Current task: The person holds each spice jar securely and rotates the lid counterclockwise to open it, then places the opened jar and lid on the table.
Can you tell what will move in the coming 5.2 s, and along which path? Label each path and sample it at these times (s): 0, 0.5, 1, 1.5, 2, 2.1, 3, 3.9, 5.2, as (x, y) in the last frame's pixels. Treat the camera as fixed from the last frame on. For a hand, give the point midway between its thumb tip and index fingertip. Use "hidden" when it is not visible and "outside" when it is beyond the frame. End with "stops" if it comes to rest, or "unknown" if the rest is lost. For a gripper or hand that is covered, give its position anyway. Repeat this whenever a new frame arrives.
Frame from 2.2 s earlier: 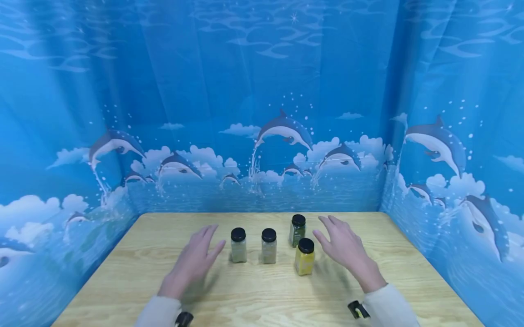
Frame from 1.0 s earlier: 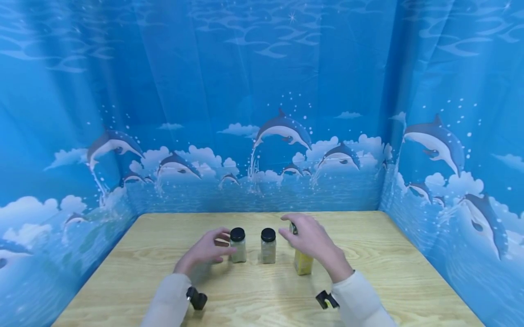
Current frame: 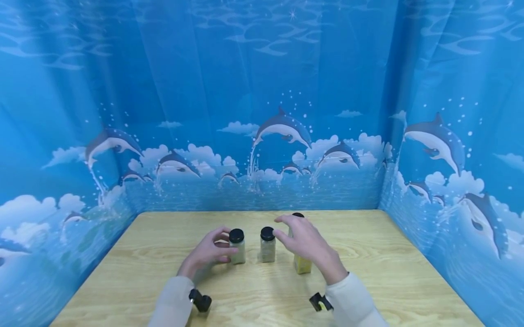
right hand: (272, 227) (267, 232) (265, 234) (265, 235) (267, 236) (268, 235) (262, 237) (237, 240) (235, 248)

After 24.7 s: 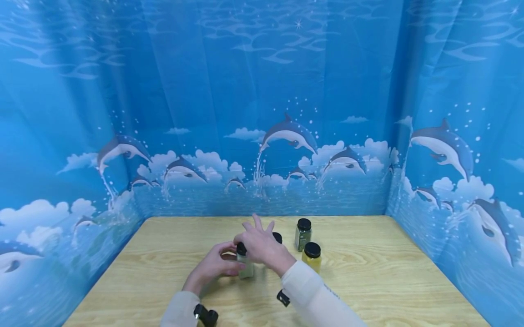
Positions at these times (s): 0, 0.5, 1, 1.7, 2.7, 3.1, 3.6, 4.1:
glass jar of pale green spice: (246, 265) (246, 265) (246, 265) (246, 265) (246, 266) (241, 264) (227, 262) (214, 261)
left hand: (243, 258) (244, 260) (244, 260) (244, 260) (244, 260) (240, 260) (226, 257) (212, 254)
right hand: (240, 252) (236, 250) (239, 254) (236, 252) (241, 253) (237, 250) (230, 244) (229, 257)

